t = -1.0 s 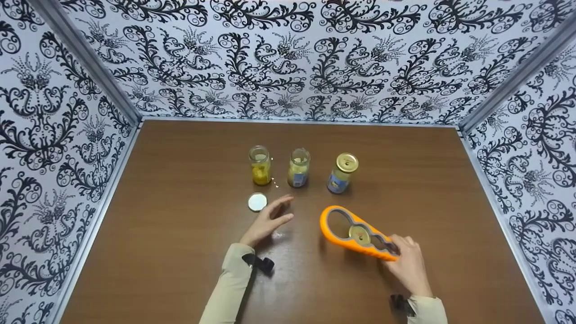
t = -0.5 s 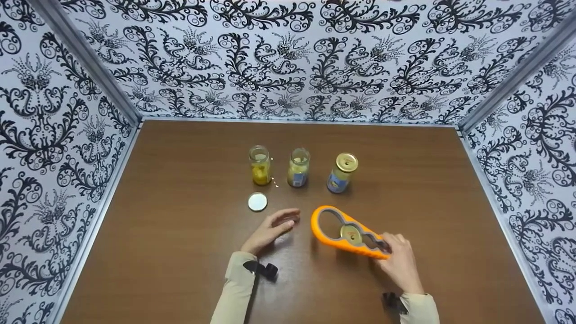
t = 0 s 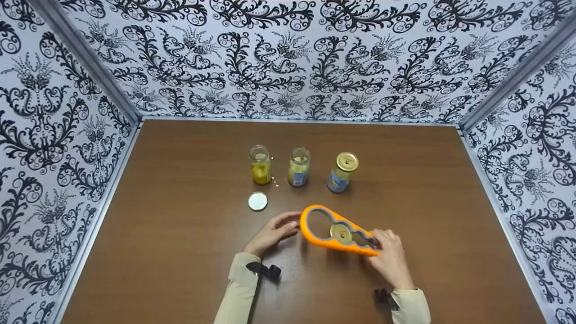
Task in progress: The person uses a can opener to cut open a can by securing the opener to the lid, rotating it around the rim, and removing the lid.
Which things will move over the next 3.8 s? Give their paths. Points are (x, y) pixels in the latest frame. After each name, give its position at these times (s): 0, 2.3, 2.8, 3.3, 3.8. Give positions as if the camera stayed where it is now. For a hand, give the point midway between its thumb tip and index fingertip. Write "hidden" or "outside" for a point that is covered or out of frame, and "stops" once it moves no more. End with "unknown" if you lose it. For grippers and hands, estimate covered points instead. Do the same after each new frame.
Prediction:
orange jar opener: (339, 231) (318, 222) (328, 219) (334, 217) (341, 215)
gold jar lid with white underside: (340, 233) (315, 223) (311, 217) (307, 214) hidden
left hand: (301, 222) (314, 219) (316, 219) (313, 216) (309, 210)
right hand: (366, 247) (349, 236) (355, 235) (361, 234) (368, 234)

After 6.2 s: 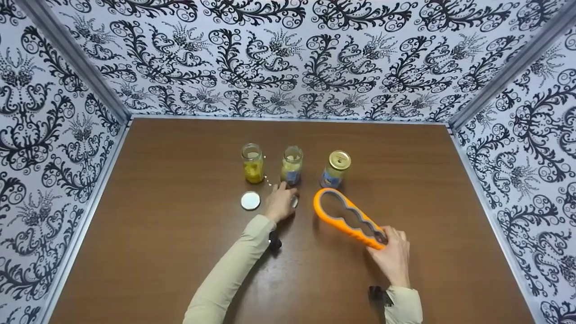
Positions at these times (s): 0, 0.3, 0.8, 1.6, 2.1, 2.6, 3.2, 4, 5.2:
orange jar opener: hidden (352, 218) (361, 215) (374, 217) (378, 218) (381, 220) (380, 218) (375, 207) (330, 198)
glass jar with blue label: (334, 174) (334, 174) (334, 174) (334, 174) (334, 172) (335, 171) (331, 176) (318, 189) (319, 211)
gold jar lid with white underside: (339, 160) (339, 160) (339, 160) (339, 160) (339, 160) (340, 161) (335, 167) (324, 179) (328, 199)
left hand: (297, 204) (298, 204) (306, 196) (329, 187) (334, 180) (338, 179) (335, 185) (323, 197) (324, 214)

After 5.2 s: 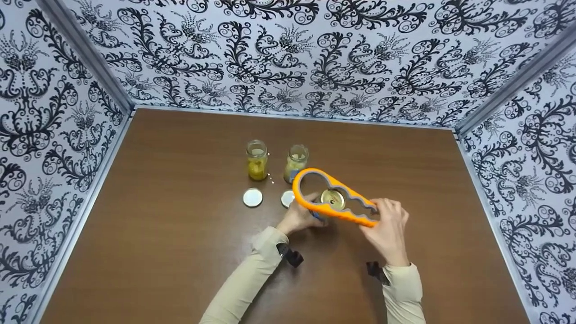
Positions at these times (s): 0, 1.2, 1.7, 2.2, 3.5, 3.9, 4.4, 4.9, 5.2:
orange jar opener: (334, 199) (331, 204) (331, 209) (334, 210) (367, 200) (381, 200) (391, 202) stops
glass jar with blue label: (322, 212) (322, 214) (322, 216) (322, 219) (326, 212) (329, 202) (334, 192) (336, 187) (338, 182)
gold jar lid with white underside: (332, 200) (331, 205) (331, 210) (334, 210) (367, 201) (382, 200) (391, 202) stops
right hand: (367, 217) (363, 217) (364, 216) (365, 214) (393, 222) (404, 227) (410, 232) stops

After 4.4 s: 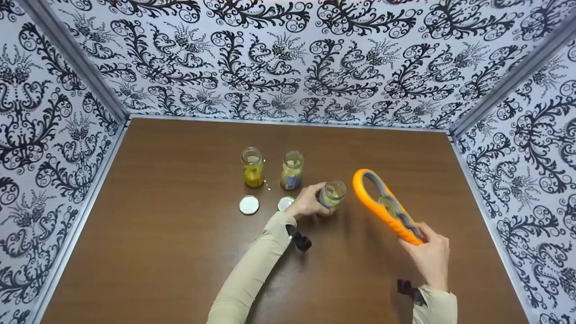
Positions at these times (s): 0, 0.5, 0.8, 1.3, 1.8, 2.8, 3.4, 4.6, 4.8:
orange jar opener: (387, 206) (386, 205) (389, 206) (390, 207) (388, 207) (387, 210) (385, 212) (354, 214) (347, 215)
glass jar with blue label: (330, 197) (332, 192) (334, 187) (337, 179) (336, 171) stops
gold jar lid with white underside: (387, 206) (385, 205) (389, 206) (390, 207) (387, 207) (386, 210) (385, 212) (354, 215) (347, 215)
left hand: (334, 204) (336, 198) (337, 194) (340, 190) (339, 180) (337, 169) (331, 179) (315, 205) (315, 211)
right hand: (407, 235) (405, 235) (407, 236) (407, 236) (405, 237) (405, 239) (405, 241) (378, 235) (371, 235)

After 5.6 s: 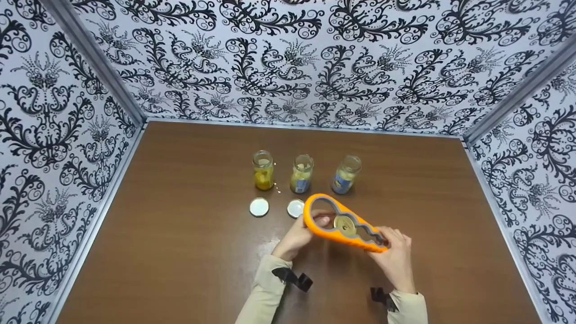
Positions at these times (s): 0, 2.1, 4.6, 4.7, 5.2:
orange jar opener: (345, 225) (333, 223) (378, 225) stops
gold jar lid with white underside: (345, 226) (332, 223) (339, 207) stops
left hand: (333, 220) (328, 224) (345, 210) stops
right hand: (369, 242) (359, 238) (401, 249) stops

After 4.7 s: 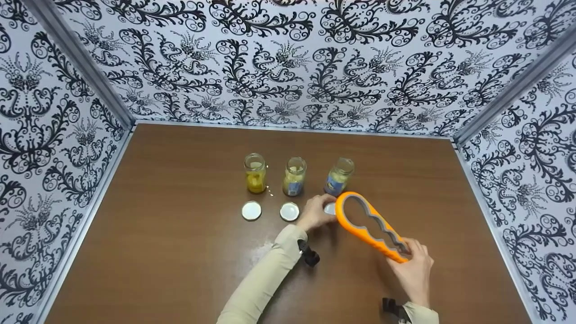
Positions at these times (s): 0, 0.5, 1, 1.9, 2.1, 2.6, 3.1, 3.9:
orange jar opener: (373, 227) (371, 226) (373, 227) (377, 231) (379, 232) (372, 242) (356, 250) hidden
left hand: (340, 212) (340, 212) (341, 205) (332, 204) (330, 204) (312, 210) (276, 216) unknown
right hand: (394, 251) (392, 252) (394, 254) (399, 257) (400, 258) (396, 264) (382, 267) unknown

